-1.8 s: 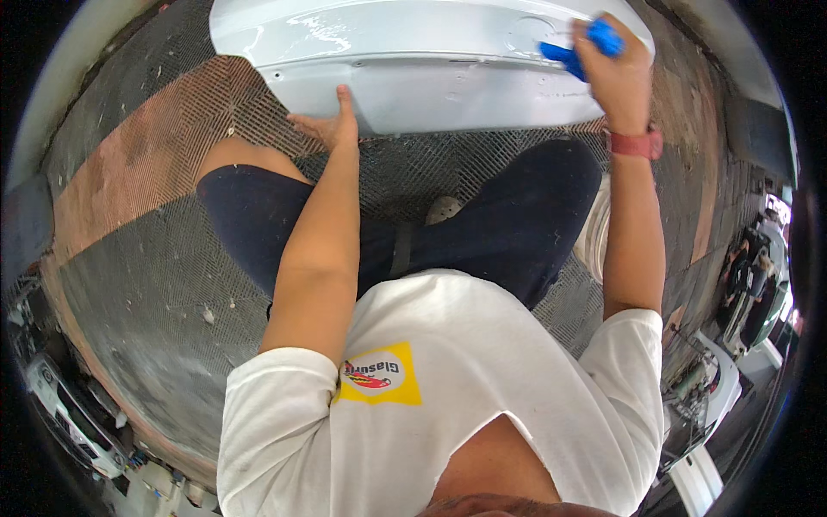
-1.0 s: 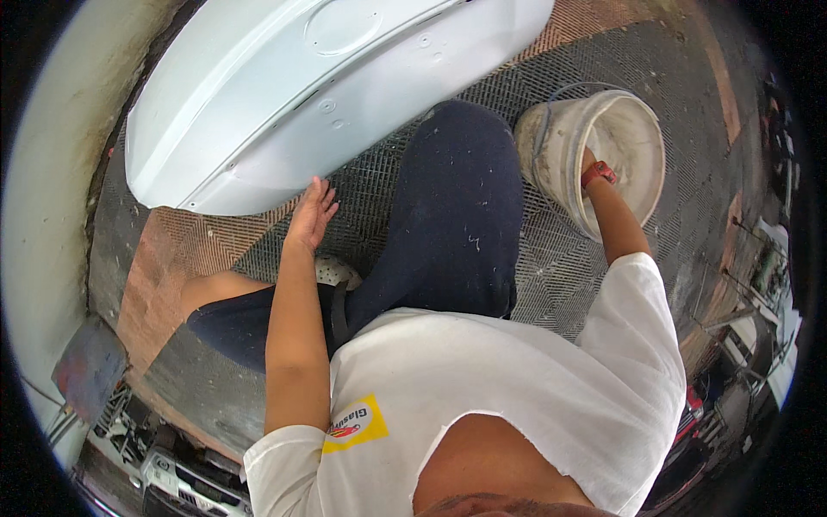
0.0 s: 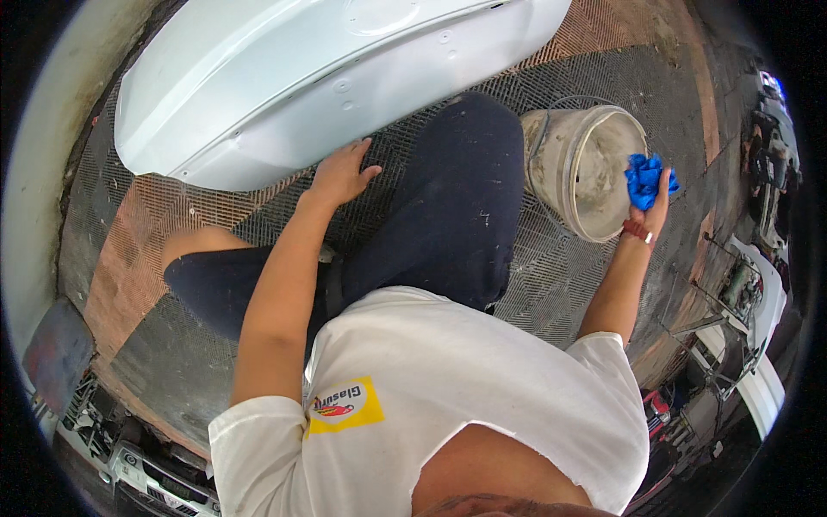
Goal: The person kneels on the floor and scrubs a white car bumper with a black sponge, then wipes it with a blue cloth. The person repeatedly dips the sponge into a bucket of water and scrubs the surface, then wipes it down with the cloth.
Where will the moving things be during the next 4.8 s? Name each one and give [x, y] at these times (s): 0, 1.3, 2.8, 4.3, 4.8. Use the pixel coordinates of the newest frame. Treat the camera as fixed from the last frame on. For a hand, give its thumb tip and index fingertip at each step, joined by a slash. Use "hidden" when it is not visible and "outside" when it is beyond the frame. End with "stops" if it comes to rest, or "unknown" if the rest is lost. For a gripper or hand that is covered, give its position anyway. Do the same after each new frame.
blue cloth: [645, 180] [652, 135] [560, 167] hidden outside
white car body panel (trunk lid): [329, 72] [344, 51] [342, 32] [349, 35] [349, 35]
left hand: [376, 168]/[366, 139] [197, 153]/[189, 169] [146, 131]/[124, 153] unknown
right hand: [663, 165]/[655, 159] [667, 108]/[658, 119] [538, 186]/[554, 156] unknown

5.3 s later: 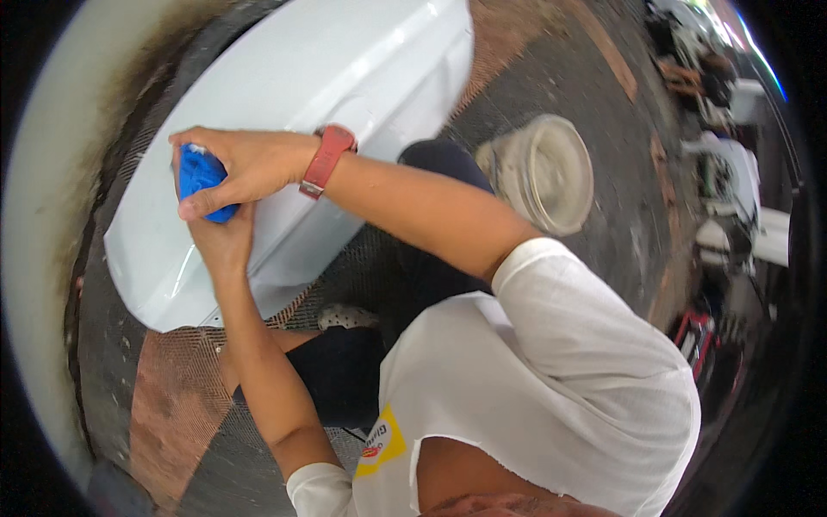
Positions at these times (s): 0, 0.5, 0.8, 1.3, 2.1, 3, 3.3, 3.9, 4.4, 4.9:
blue cloth: [203, 180] [240, 170] [226, 176] [251, 125] [252, 128] [288, 108] [287, 109] [290, 109] [290, 110] [305, 99]
dirty white plastic bucket: [540, 174] [537, 171] [544, 167] [555, 121] [514, 99] stops
black sanding sponge: hidden hidden hidden [537, 115] [512, 138] outside [335, 81] [418, 4] outside outside
left hand: [256, 178]/[195, 158] [255, 172]/[220, 152] [246, 171]/[218, 156] [275, 123]/[249, 112] [279, 123]/[240, 120] [305, 105]/[277, 85] [299, 108]/[275, 84] [299, 109]/[275, 82] [303, 114]/[274, 84] [310, 109]/[280, 83]
right hand: [204, 217]/[192, 143] [535, 210]/[552, 203] [527, 208]/[548, 202] [544, 156]/[558, 153] [523, 146]/[519, 133] outside [372, 78]/[342, 67] [435, 8]/outside outside [372, 0]/outside

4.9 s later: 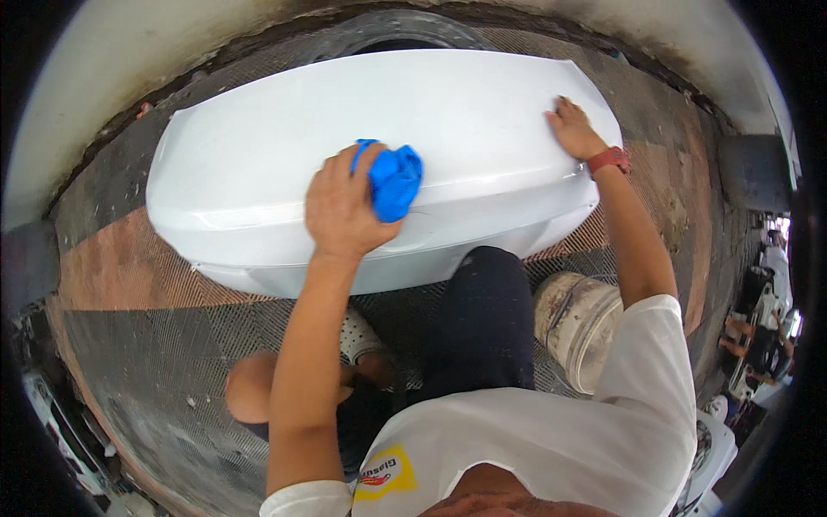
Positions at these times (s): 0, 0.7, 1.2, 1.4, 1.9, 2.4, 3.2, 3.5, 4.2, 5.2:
blue cloth: [393, 180] [420, 185] [383, 189] [372, 192] [367, 193] [369, 194] [367, 192] [374, 187] [354, 152] [116, 200]
black sanding sponge: [561, 106] [520, 84] [568, 72] [542, 81] [561, 71] [559, 79] [578, 80] [613, 151] [325, 93] [444, 109]
left hand: [392, 191]/[382, 147] [407, 205]/[401, 152] [393, 198]/[382, 152] [388, 208]/[371, 156] [382, 207]/[365, 157] [383, 207]/[370, 158] [379, 203]/[366, 156] [384, 198]/[374, 151] [370, 158]/[349, 136] [114, 187]/[115, 186]
right hand: [540, 111]/[551, 95] [498, 85]/[518, 80] [553, 75]/[564, 69] [542, 82]/[541, 70] [556, 76]/[560, 68] [553, 79]/[554, 70] [571, 78]/[579, 74] [607, 161]/[612, 139] [304, 125]/[304, 97] [429, 128]/[442, 97]

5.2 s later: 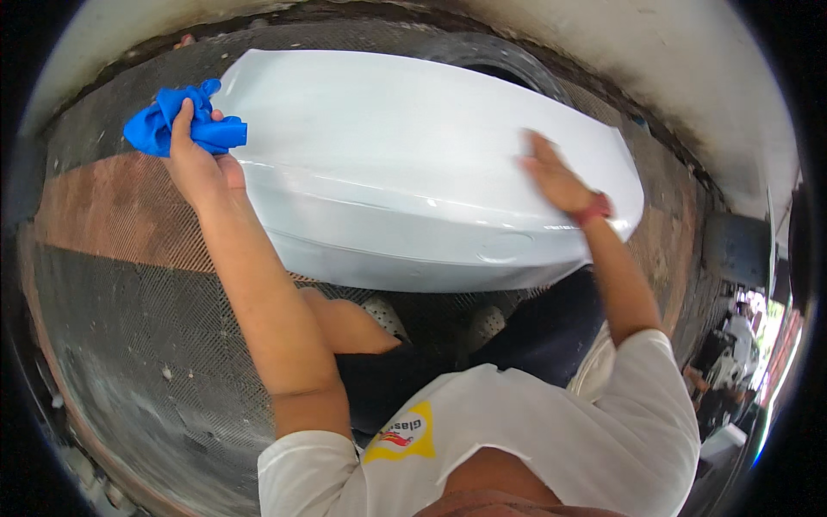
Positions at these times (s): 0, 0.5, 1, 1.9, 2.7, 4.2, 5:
blue cloth: [178, 123] [139, 180] [202, 94] [619, 235] hidden [569, 174] [636, 246]
black sanding sponge: [532, 147] [293, 82] [524, 191] hidden hidden hidden hidden
left hand: [184, 104]/[180, 105] [135, 161]/[139, 161] [216, 72]/[196, 78] [609, 232]/[602, 195] [556, 236]/[554, 186] [535, 200]/[536, 169] [204, 164]/[217, 192]
right hand: [527, 163]/[534, 137] [270, 103]/[296, 86] [507, 233]/[521, 175] [597, 246]/[628, 206] [555, 327]/[565, 327] [555, 161]/[553, 156] [656, 231]/[646, 240]

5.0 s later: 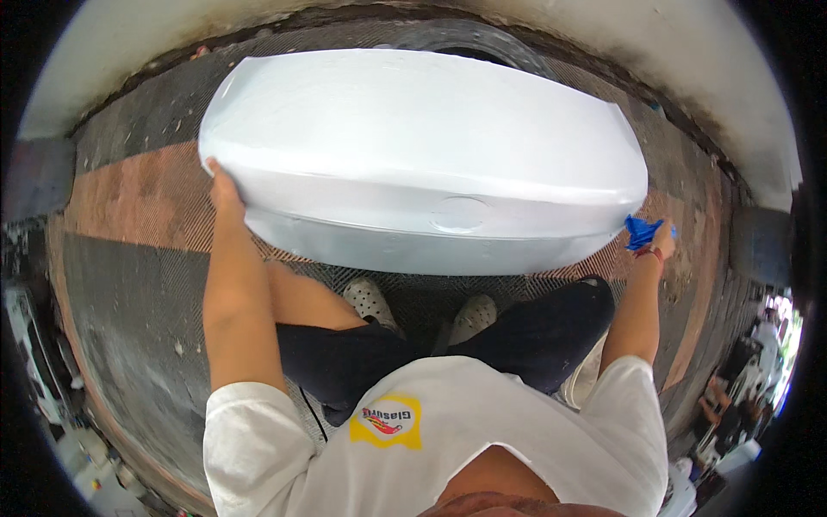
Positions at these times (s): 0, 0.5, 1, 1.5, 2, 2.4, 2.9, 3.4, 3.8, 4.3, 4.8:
blue cloth: [643, 233] [613, 233] [640, 198] [640, 194] [638, 195] [642, 196] [667, 204] [596, 169] [492, 293] outside outside
white car body panel (trunk lid): [424, 162] [432, 162] [434, 148] [438, 147] [435, 149] [447, 162] [453, 144] stops
left hand: [208, 156]/[223, 181] [205, 154]/[214, 168] [200, 101]/[208, 117] [228, 104]/[221, 121] [222, 98]/[215, 118] [221, 108]/[212, 121] [211, 95]/[196, 113] [351, 75]/[332, 46] [496, 320]/[485, 268] outside outside
right hand: [664, 215]/[655, 225] [634, 200]/[624, 216] [653, 170]/[644, 184] [649, 171]/[645, 174] [645, 170]/[644, 174] [647, 170]/[647, 178] [682, 194]/[681, 192] [594, 148]/[589, 150] [489, 306]/[519, 239] outside/[607, 495] unknown

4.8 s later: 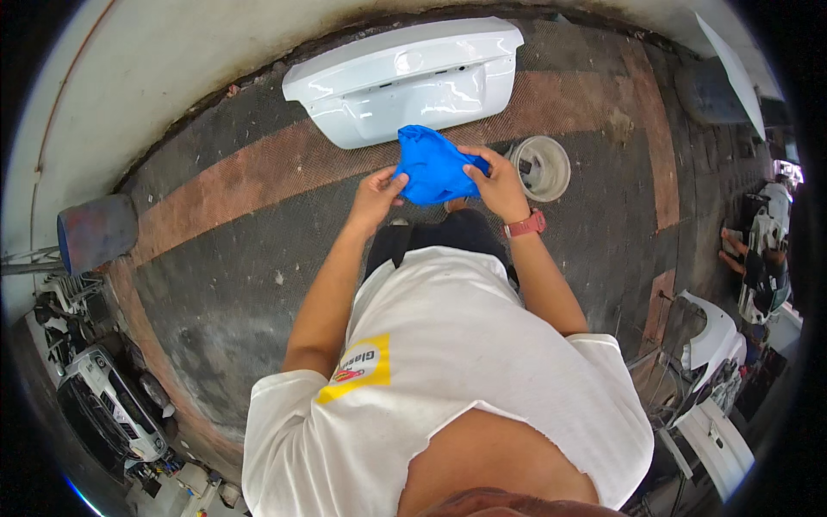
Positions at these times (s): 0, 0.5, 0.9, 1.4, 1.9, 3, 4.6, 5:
blue cloth: [434, 169] [453, 192] [507, 209] [566, 215] [594, 232] [675, 255] [644, 181] [730, 263]
left hand: [405, 174]/[406, 171] [364, 190]/[358, 180] [494, 215]/[497, 157] [575, 267]/[589, 244] [593, 228]/[590, 210] [637, 231]/[656, 184] [631, 185]/[611, 141] [723, 227]/[742, 211]
right hand: [466, 169]/[462, 152] [479, 175]/[478, 166] [547, 220]/[543, 208] [609, 222]/[561, 205] [640, 210]/[617, 207] [690, 245]/[669, 240] [633, 174]/[626, 172] [748, 258]/[735, 298]

